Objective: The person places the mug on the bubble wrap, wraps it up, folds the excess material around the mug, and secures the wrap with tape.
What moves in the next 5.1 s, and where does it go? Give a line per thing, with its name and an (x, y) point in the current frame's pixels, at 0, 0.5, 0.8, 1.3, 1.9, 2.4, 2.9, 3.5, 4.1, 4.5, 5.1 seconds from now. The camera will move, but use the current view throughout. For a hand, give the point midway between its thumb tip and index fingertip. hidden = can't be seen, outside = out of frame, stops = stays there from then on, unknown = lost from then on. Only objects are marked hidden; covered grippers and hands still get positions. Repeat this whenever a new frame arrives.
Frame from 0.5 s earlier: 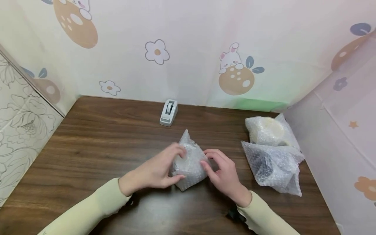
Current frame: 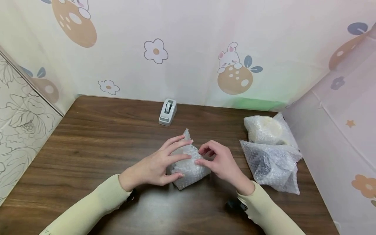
left hand: (192, 167) (190, 178) (189, 174) (178, 139) (169, 117) (170, 120) (172, 120) (171, 120) (168, 119) (169, 134) (169, 129)
right hand: (203, 158) (201, 155) (197, 171) (195, 172) stops

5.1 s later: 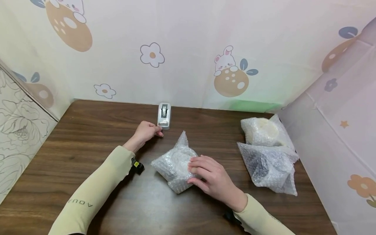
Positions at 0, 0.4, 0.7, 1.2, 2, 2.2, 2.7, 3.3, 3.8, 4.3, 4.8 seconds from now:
strip of clear tape: (162, 130) (163, 130) (162, 130) (162, 131) (188, 157) (190, 159) (198, 155) (220, 138) (197, 153) (191, 151) (189, 152)
left hand: (166, 132) (167, 132) (167, 132) (165, 134) (192, 168) (191, 176) (194, 173) (191, 168) (188, 173) (192, 167) (189, 165)
right hand: (194, 178) (193, 177) (193, 178) (192, 177) (193, 175) (194, 175) (200, 151) (227, 140) (206, 147) (201, 145) (198, 146)

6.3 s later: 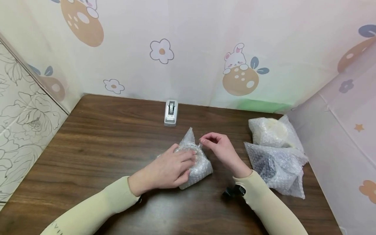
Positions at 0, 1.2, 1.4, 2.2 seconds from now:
mug in bubble wrap: (192, 163) (191, 162) (192, 161) (193, 153)
left hand: (198, 168) (200, 168) (200, 168) (195, 158)
right hand: (206, 140) (204, 150) (202, 162) (208, 162)

